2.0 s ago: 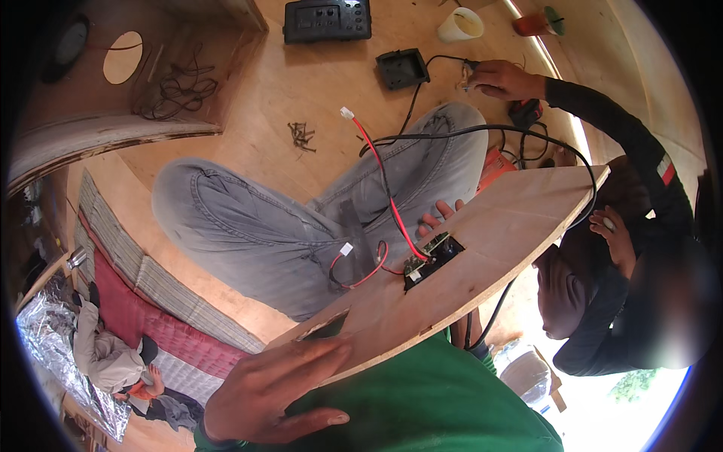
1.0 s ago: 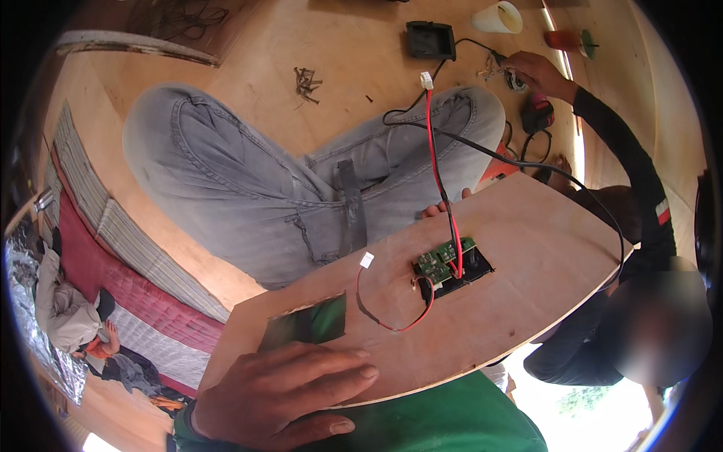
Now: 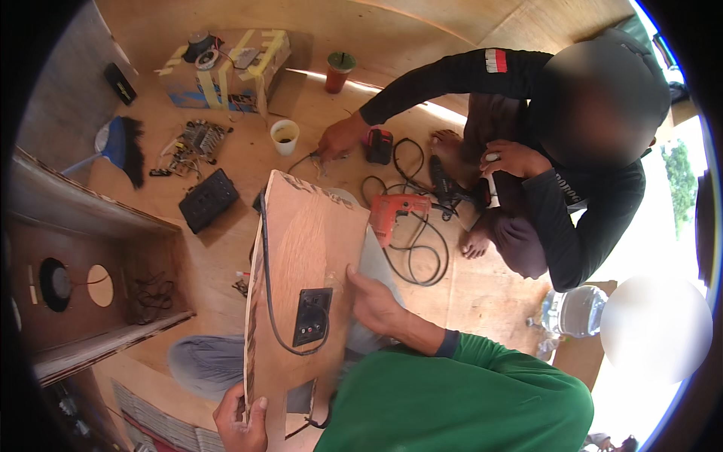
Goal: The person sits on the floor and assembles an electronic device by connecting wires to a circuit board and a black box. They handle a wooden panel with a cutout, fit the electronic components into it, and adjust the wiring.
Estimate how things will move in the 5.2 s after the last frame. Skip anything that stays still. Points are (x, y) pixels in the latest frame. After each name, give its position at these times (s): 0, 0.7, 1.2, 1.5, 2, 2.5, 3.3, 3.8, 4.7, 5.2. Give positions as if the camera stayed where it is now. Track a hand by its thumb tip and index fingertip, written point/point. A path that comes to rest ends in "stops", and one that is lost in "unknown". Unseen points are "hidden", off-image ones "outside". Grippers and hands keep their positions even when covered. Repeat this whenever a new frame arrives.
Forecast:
plywood panel with cutout, circuit board and wires: (305, 316) (263, 299) (255, 333) (246, 354) (256, 342) (249, 307) (274, 371) (288, 359) (285, 358) (284, 354)
small black plastic box cover: (273, 196) (273, 196) (273, 196) (273, 196) (274, 173) (402, 199) (458, 214) (342, 291) stops
left hand: (262, 401)/(249, 386) (234, 414)/(212, 389) (202, 395)/(195, 375) (212, 410)/(204, 392) (216, 404)/(209, 387) (198, 381)/(187, 361) (323, 432)/(317, 412) (332, 406)/(326, 393) (338, 356)/(330, 365) (374, 356)/(360, 342)
right hand: (350, 265)/(330, 265) (291, 291)/(290, 263) (308, 288)/(312, 250) (289, 200)/(300, 171) (275, 193)/(288, 146) (386, 215)/(423, 169) (513, 234)/(445, 160) (363, 315)/(344, 223) (365, 314)/(338, 240) (368, 315)/(341, 239)

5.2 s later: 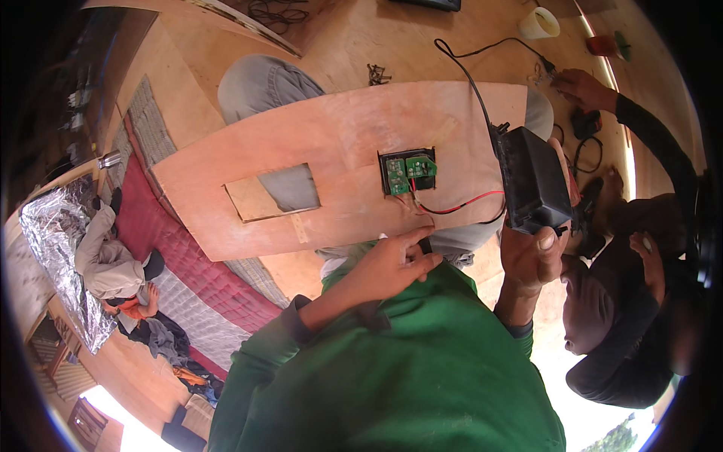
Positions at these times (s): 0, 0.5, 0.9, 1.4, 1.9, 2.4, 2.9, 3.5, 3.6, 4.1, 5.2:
small black plastic box cover: (533, 181) (429, 190) (411, 200) (414, 228) (400, 179) (400, 168) (428, 169) (424, 180) (410, 180) (372, 165) (363, 152)
left hand: (436, 256)/(430, 229) (381, 217)/(392, 208) (388, 229)/(390, 223) (380, 231)/(385, 219) (373, 212)/(373, 203) (378, 202)/(377, 193) (389, 219)/(404, 159) (379, 209)/(383, 144) (374, 213)/(364, 137) (313, 185)/(363, 133) (310, 179)/(349, 112)
right hand: (545, 233)/(548, 142) (428, 248)/(476, 151) (436, 234)/(440, 183) (430, 263)/(432, 284) (424, 232)/(434, 166) (428, 225)/(436, 154) (419, 223)/(439, 152) (413, 225)/(434, 208) (414, 224)/(433, 209) (421, 224)/(429, 211) (404, 225)/(403, 204)

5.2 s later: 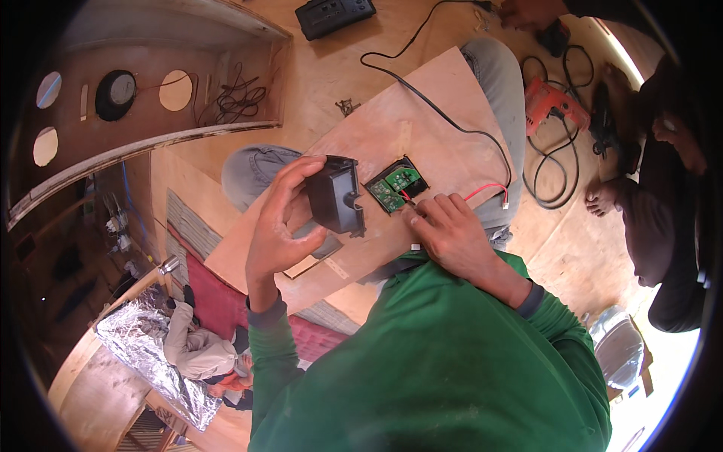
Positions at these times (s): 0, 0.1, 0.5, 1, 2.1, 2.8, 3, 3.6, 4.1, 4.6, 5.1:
small black plastic box cover: (336, 195) (337, 198) (361, 204) (393, 189) (404, 187) (406, 187) (407, 186) (409, 185) (410, 182) (396, 187) (410, 191)
left hand: (319, 229)/(318, 165) (322, 231)/(321, 166) (338, 234)/(357, 185) (353, 211)/(400, 179) (376, 221)/(422, 174) (378, 219)/(421, 172) (380, 216)/(422, 172) (384, 212)/(422, 173) (386, 217)/(426, 166) (357, 208)/(339, 133) (364, 135)/(357, 140)
right hand: (423, 231)/(413, 214) (424, 229)/(416, 211) (418, 212)/(425, 207) (416, 215)/(423, 206) (423, 220)/(430, 204) (421, 220)/(424, 210) (421, 221)/(425, 209) (416, 213)/(428, 210) (413, 220)/(428, 203) (394, 225)/(401, 163) (406, 226)/(419, 170)

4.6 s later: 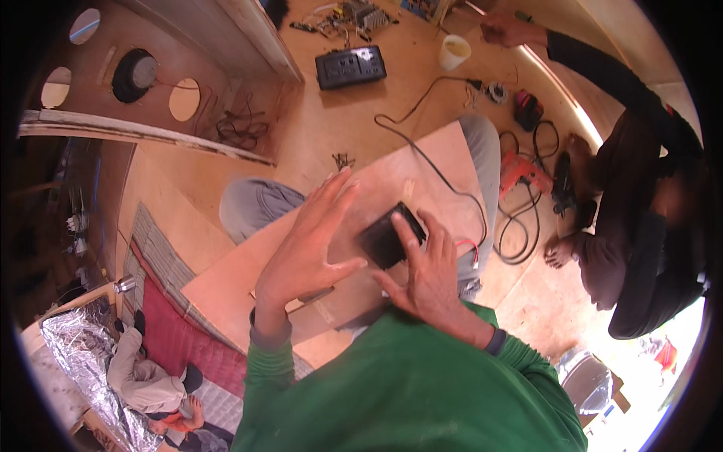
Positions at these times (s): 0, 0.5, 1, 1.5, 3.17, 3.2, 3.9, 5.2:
plywood panel with cutout, circuit board and wires: (356, 243) (356, 243) (356, 243) (356, 243) (363, 245) (363, 241) (363, 244) (391, 274)
small black plastic box cover: (392, 236) (401, 241) (404, 240) (404, 240) (399, 244) (399, 239) (400, 241) (427, 274)
left hand: (356, 251)/(355, 180) (369, 186)/(357, 191) (367, 188)/(354, 192) (367, 189)/(355, 193) (379, 235)/(355, 179) (379, 234)/(355, 178) (377, 230)/(356, 183) (435, 227)/(437, 251)
right hand: (383, 272)/(402, 215) (392, 274)/(413, 223) (398, 272)/(419, 218) (401, 272)/(428, 216) (392, 275)/(421, 218) (392, 274)/(421, 216) (391, 273)/(420, 215) (415, 296)/(449, 249)

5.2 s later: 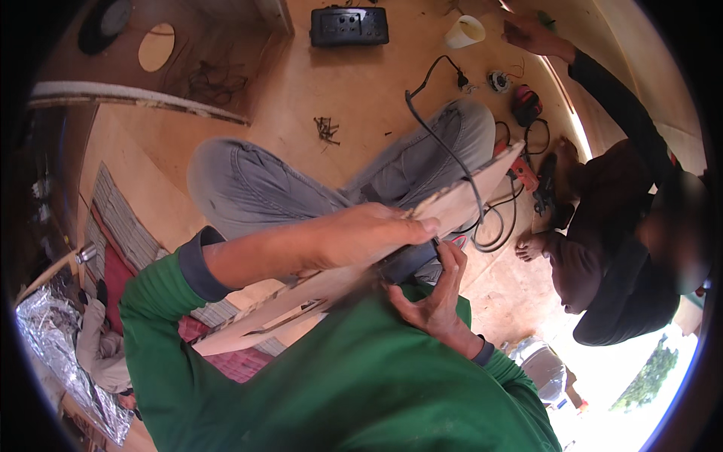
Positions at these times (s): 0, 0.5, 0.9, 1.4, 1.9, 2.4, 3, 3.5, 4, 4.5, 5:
plywood panel with cutout, circuit board and wires: (373, 260) (381, 267) (377, 270) (379, 252) (354, 223) (349, 223) (347, 222) (345, 220) (349, 225) stops
small black plastic box cover: (409, 261) (414, 278) (416, 279) (410, 274) (508, 223) (494, 249) (464, 267) stops
left hand: (436, 225)/(426, 243) (456, 240)/(443, 256) (457, 243)/(439, 265) (425, 223)/(406, 247) (366, 166)/(362, 181) (361, 168)/(364, 169) (358, 180)/(364, 176) (364, 183)/(370, 176) stops
right hand: (393, 281)/(437, 240) (398, 291)/(441, 251) (400, 289)/(442, 249) (397, 296)/(442, 252) (498, 229)/(514, 209) (487, 250)/(511, 243) (454, 269)/(481, 265) stops

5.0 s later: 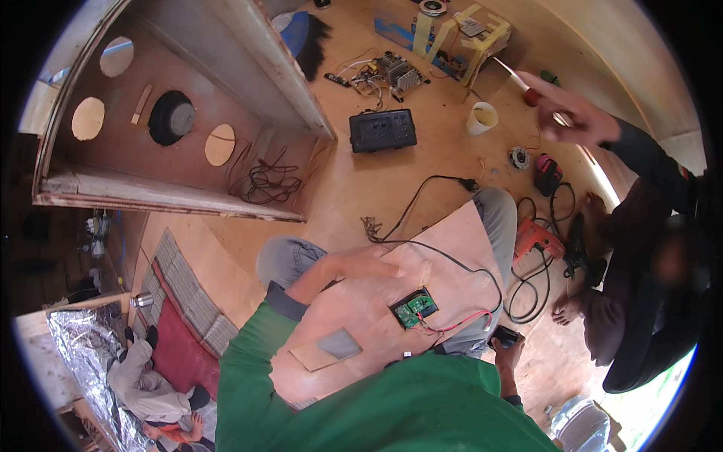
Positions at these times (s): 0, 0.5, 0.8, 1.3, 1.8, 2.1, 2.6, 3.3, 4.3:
left hand: (402, 278)/(407, 271) (405, 275)/(409, 269) (406, 277)/(409, 272) (387, 272)/(385, 260) (320, 251)/(315, 243) (314, 239)/(311, 237) (311, 234)/(308, 234) (308, 236)/(305, 235) (314, 232)/(311, 233)
right hand: (493, 342)/(517, 333) (495, 342)/(518, 333) (495, 342)/(517, 333) (505, 350)/(521, 342) (429, 200)/(429, 193) (288, 210)/(277, 167) (184, 130)/(163, 116) (170, 141)/(159, 126) (369, 65)/(369, 62)

